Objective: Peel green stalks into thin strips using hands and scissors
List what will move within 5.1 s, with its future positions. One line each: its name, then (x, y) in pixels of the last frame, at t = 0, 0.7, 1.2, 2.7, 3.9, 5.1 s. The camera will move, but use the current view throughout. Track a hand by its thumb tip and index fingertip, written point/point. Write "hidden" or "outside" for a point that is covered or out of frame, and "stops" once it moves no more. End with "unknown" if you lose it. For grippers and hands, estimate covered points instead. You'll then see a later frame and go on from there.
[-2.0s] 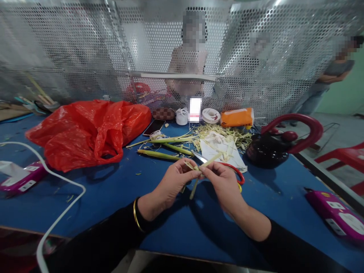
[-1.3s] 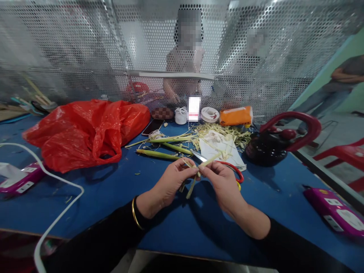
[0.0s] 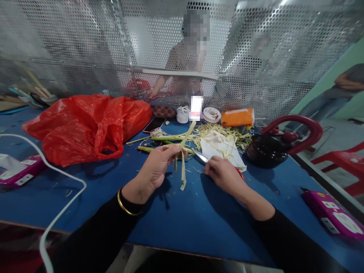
woven pale green leaf strips: (183, 150) (197, 168) (196, 170) (178, 151) (149, 199) (163, 141)
red and yellow handled scissors: (223, 168) (209, 170) (209, 170) (209, 170) (197, 174) (210, 178)
green stalk: (171, 137) (171, 137) (171, 131) (184, 130) stops
left hand: (185, 148)/(185, 150) (199, 169)/(201, 173) (199, 171)/(201, 172) (177, 149)/(183, 148) (151, 196)/(157, 199) (162, 137)/(172, 143)
right hand: (208, 169)/(207, 173) (196, 148)/(193, 149) (178, 134)/(177, 136) (193, 149)/(194, 153) (182, 181)/(182, 173) (185, 150)/(181, 153)

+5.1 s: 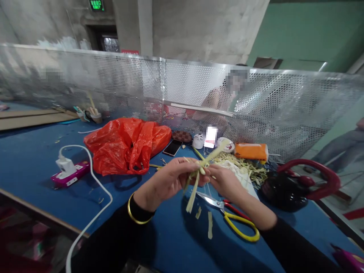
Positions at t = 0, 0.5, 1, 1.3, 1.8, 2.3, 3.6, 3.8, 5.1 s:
woven pale green leaf strips: (199, 169) (179, 155) (198, 160) (225, 164) (220, 167) (218, 164) (219, 164) (220, 165) (218, 170)
small bundle of white thread: hidden (171, 151) (190, 154) stops
left hand: (200, 166)/(205, 172) (179, 155)/(182, 157) (199, 159)/(201, 162) (229, 162)/(227, 167) (223, 165)/(223, 168) (221, 162)/(221, 166) (223, 164)/(220, 169) (224, 165)/(221, 169) (219, 174)/(219, 177)
right hand: (206, 176)/(201, 178) (176, 148)/(177, 145) (208, 156)/(203, 155) (219, 165)/(215, 170) (220, 162)/(218, 169) (220, 161)/(219, 167) (219, 161)/(220, 167) (219, 161)/(220, 167) (223, 164)/(220, 169)

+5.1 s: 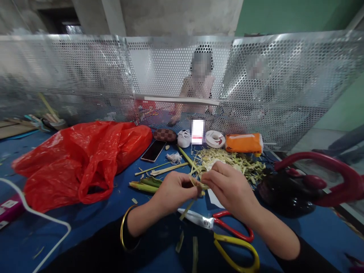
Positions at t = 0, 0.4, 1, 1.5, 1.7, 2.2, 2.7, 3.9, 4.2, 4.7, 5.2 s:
woven pale green leaf strips: (200, 187) (207, 195) (195, 174) (196, 180) (198, 184) (207, 196) (199, 177) (194, 180) (198, 186) (202, 194) (204, 195)
left hand: (201, 191)/(202, 197) (209, 197)/(211, 197) (197, 172)/(196, 171) (199, 180)/(200, 181) (199, 189)/(201, 193) (207, 199)/(212, 194) (201, 177)/(201, 178) (197, 180)/(197, 178) (199, 189)/(198, 188) (200, 196)/(198, 198) (201, 199)/(205, 193)
right hand: (205, 178)/(203, 184) (204, 186)/(210, 192) (204, 178)/(205, 187) (205, 187)/(196, 192) (204, 180)/(200, 189) (203, 185)/(209, 193) (200, 180)/(205, 188) (203, 187)/(205, 197) (211, 181)/(214, 193) (208, 175)/(209, 184) (210, 172)/(211, 177)

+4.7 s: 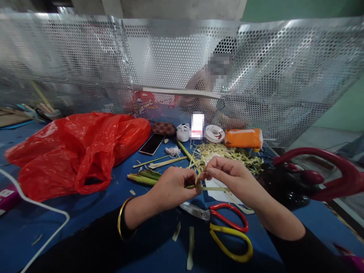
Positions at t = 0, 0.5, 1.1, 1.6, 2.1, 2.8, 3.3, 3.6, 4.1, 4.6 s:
woven pale green leaf strips: (200, 187) (201, 188) (199, 176) (187, 164) (199, 187) (191, 164) (194, 182) (204, 210) (189, 164) (191, 172)
left hand: (197, 189)/(195, 191) (199, 192)/(203, 185) (201, 180)/(201, 177) (189, 166)/(188, 165) (195, 190)/(197, 184) (194, 166)/(192, 163) (194, 183)/(195, 183) (201, 213)/(207, 216) (193, 165)/(190, 165) (193, 170)/(201, 169)
right hand: (206, 168)/(207, 177) (208, 165)/(209, 171) (200, 170)/(202, 174) (204, 189)/(206, 198) (207, 167)/(210, 178) (202, 166)/(207, 174) (204, 179)/(209, 186) (201, 178)/(208, 186) (201, 176)/(209, 183) (210, 161)/(210, 166)

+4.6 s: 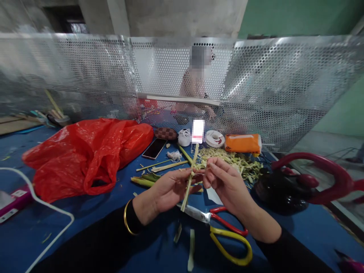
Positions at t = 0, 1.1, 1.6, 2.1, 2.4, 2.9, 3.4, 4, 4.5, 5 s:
woven pale green leaf strips: (192, 174) (180, 246) (169, 247) (166, 253) (163, 251) (166, 254) (165, 257) (162, 256) (162, 258) (160, 262)
left hand: (194, 173)/(201, 172) (184, 237)/(187, 233) (172, 245)/(175, 250) (160, 258)/(165, 249) (160, 253)/(160, 250) (162, 252)/(169, 253) (164, 245)/(164, 249) (160, 242)/(161, 246) (167, 244)/(164, 248) (167, 248)/(167, 249)
right hand: (209, 164)/(209, 169) (182, 255)/(189, 267) (171, 250)/(178, 260) (165, 250)/(172, 257) (168, 249)/(174, 260) (165, 246)/(175, 260) (178, 246)/(179, 256) (171, 265)/outside (170, 263)/outside (164, 249)/(168, 256)

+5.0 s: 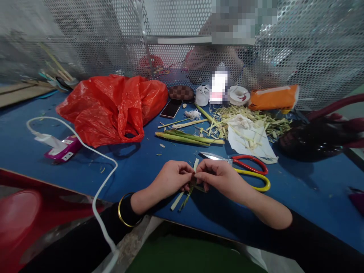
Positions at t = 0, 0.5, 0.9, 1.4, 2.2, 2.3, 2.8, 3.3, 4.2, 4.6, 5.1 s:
left hand: (195, 177)/(195, 178) (194, 177)/(196, 180) (196, 175)/(196, 178) (195, 176)/(195, 175) (189, 174)/(195, 175) (189, 174)/(195, 175) (193, 175)/(198, 174) (189, 172)/(195, 173) (187, 173)/(193, 173) stops
right hand: (195, 175)/(199, 179) (197, 164)/(194, 158) (197, 180)/(199, 183) (199, 182)/(200, 185) (199, 175)/(193, 170) (199, 176)/(194, 169) (198, 174)/(194, 168) (197, 172)/(194, 167) (201, 169)/(198, 160) (199, 172)/(198, 176) (205, 178)/(203, 185)

